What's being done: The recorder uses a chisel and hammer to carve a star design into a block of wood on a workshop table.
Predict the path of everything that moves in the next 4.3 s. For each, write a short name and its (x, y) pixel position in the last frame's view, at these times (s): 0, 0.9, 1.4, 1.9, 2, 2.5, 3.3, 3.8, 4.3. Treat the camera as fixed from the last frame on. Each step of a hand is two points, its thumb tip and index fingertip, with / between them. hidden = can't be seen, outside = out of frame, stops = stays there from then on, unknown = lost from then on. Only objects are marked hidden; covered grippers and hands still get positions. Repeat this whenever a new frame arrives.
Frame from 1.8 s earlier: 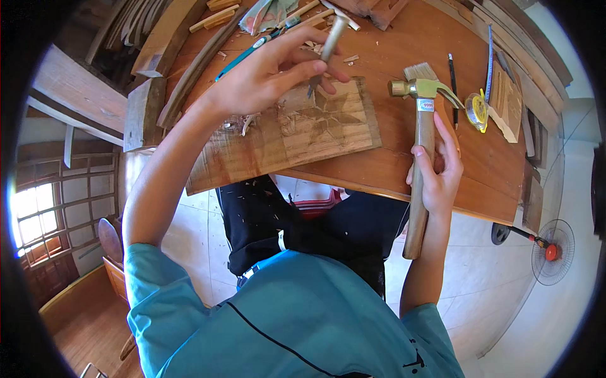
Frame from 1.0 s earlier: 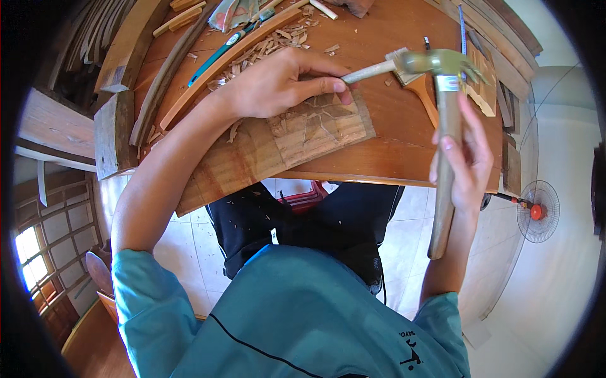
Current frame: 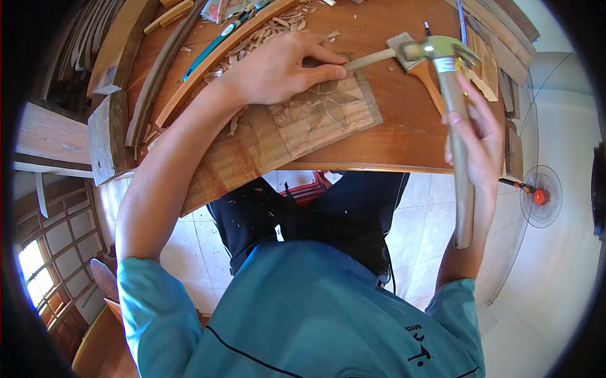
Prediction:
claw hammer with wooden handle: (458, 118) (458, 126) (454, 129) (429, 127) (446, 129) (434, 129) (438, 122) (419, 121) (419, 121)
chisel with pale handle: (350, 66) (348, 73) (343, 74) (332, 75) (337, 75) (327, 77) (326, 30) (283, 77) (250, 12)
left hand: (340, 74)/(339, 61) (330, 82)/(331, 70) (329, 83)/(329, 70) (324, 86)/(323, 73) (327, 86)/(325, 72) (324, 85)/(319, 79) (320, 46)/(326, 51) (274, 99)/(267, 80) (245, 37)/(246, 25)
right hand: (451, 113)/(459, 74) (447, 125)/(459, 89) (449, 132)/(459, 93) (432, 129)/(444, 90) (439, 129)/(451, 92) (432, 129)/(443, 91) (433, 120)/(445, 86) (411, 116)/(425, 84) (411, 118)/(426, 85)

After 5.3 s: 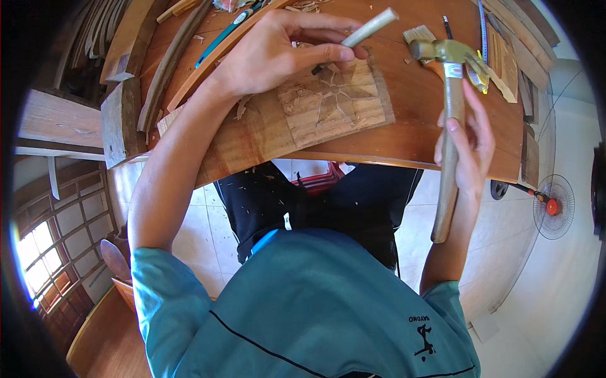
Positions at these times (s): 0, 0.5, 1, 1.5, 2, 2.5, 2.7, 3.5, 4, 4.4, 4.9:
claw hammer with wooden handle: (454, 118) (493, 110) (467, 110) (452, 117) (449, 117) (474, 120) (471, 128) (452, 127) (447, 119) (430, 111) (428, 111)
chisel with pale handle: (350, 41) (358, 44) (360, 54) (350, 55) (350, 57) (350, 57) (349, 62) (337, 62) (313, 40) (294, 22) (296, 105)
left hand: (345, 59)/(358, 31) (356, 57)/(361, 39) (354, 66)/(360, 49) (347, 68)/(352, 51) (339, 70)/(342, 52) (337, 70)/(341, 51) (330, 71)/(329, 55) (323, 75)/(321, 61) (328, 60)/(309, 65) (310, 33)/(295, 44) (323, 142)/(284, 103)
right hand: (446, 121)/(461, 83) (484, 117)/(500, 75) (465, 109)/(472, 71) (454, 117)/(466, 78) (456, 115)/(469, 78) (452, 114)/(466, 77) (455, 119)/(469, 82) (443, 123)/(458, 82) (439, 109)/(452, 75) (421, 105)/(436, 74) (419, 108)/(434, 75)

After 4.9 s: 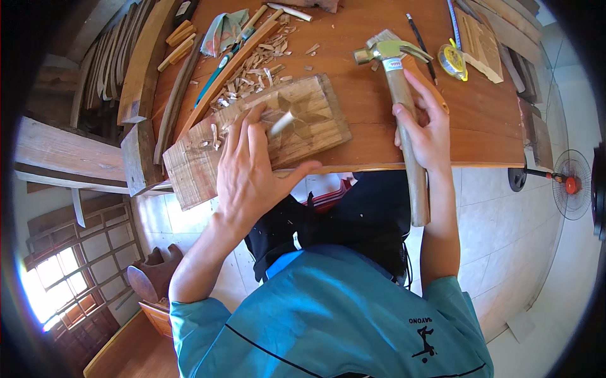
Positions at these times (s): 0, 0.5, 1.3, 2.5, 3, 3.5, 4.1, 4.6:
claw hammer with wooden handle: (404, 112) (404, 111) (405, 114) hidden (410, 113) (408, 112) (431, 114) (438, 115)
chisel with pale handle: (276, 129) (281, 111) (233, 86) (239, 112) (259, 81) (299, 69) (306, 76) (322, 81)
wood block with carved star: (258, 140) (258, 128) (261, 120) (253, 126) stops
left hand: (306, 157)/(265, 129) (311, 146)/(267, 116) (254, 113)/(238, 98) (248, 132)/(243, 119) (256, 99)/(268, 80) (292, 79)/(311, 61) (303, 79)/(325, 78) (312, 85)/(327, 86)

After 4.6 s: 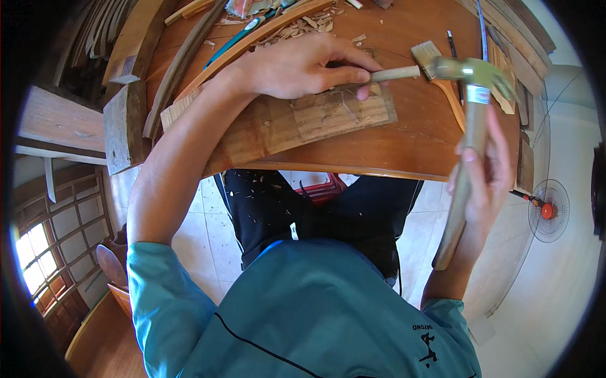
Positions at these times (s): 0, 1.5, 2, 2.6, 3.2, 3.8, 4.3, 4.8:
claw hammer with wooden handle: (473, 142) (471, 139) (461, 144) (460, 120) (461, 127) (466, 130) (436, 133) (418, 139)
chisel with pale handle: (371, 77) (350, 62) (354, 54) (358, 67) (351, 67) (351, 72) (345, 70) (331, 71)
left hand: (363, 80)/(372, 83) (350, 60)/(365, 46) (344, 56)/(362, 37) (352, 69)/(366, 58) (347, 74)/(355, 62) (346, 76)/(356, 64) (341, 75)/(349, 63) (331, 77)/(336, 62)
right hand: (467, 150)/(485, 110) (464, 140)/(485, 103) (452, 149)/(471, 108) (463, 125)/(479, 81) (454, 128)/(468, 87) (451, 131)/(468, 93) (436, 134)/(456, 97) (421, 137)/(440, 100)

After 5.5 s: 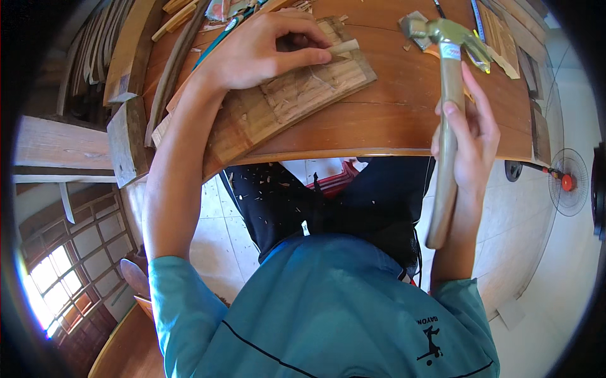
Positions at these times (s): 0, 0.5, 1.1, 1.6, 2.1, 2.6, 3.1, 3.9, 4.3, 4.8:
claw hammer with wooden handle: (452, 109) (440, 98) (431, 93) (432, 92) (430, 93) (429, 92) (429, 99) (426, 94) (423, 91) (421, 85)
chisel with pale handle: (324, 54) (304, 44) (277, 35) (208, 57) (250, 91) (252, 89) (258, 87) (253, 81) (240, 67) (247, 72)
left hand: (318, 60)/(314, 50) (301, 42)/(297, 49) (297, 27)/(286, 41) (223, 46)/(236, 31) (262, 97)/(263, 80) (257, 97)/(258, 82) (261, 94)/(257, 83) (262, 85)/(256, 73) (259, 72)/(254, 55) (258, 77)/(254, 55)
right hand: (431, 108)/(444, 68) (432, 94)/(446, 57) (422, 88)/(433, 54) (423, 88)/(432, 53) (421, 92)/(432, 56) (420, 93)/(431, 56) (417, 98)/(428, 61) (417, 93)/(425, 58) (415, 93)/(423, 57) (413, 81)/(422, 45)

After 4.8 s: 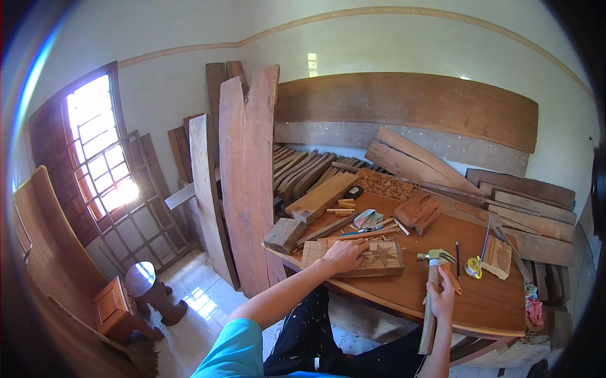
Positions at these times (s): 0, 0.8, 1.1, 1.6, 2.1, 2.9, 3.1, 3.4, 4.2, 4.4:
claw hammer with wooden handle: (433, 290) (433, 294) (434, 293) (437, 289) (435, 266) (419, 251) (417, 256) stops
chisel with pale handle: (358, 255) (361, 260) (357, 269) (358, 272) (360, 264) (360, 257) (360, 246) (359, 236) (348, 242) (349, 245)
left hand: (361, 259)/(365, 250) (362, 264)/(361, 258) (360, 272)/(361, 263) (359, 274)/(363, 263) (358, 270)/(363, 261) (358, 260)/(361, 252) (360, 252)/(360, 247) (363, 231)/(368, 232) (353, 247)/(354, 241) (353, 248)/(353, 244)
right hand: (428, 286)/(438, 268) (429, 291)/(440, 274) (429, 297)/(441, 278) (432, 295)/(443, 280) (436, 259)/(439, 245) (412, 244)/(410, 243) (410, 246)/(407, 245) (408, 247)/(405, 246) stops

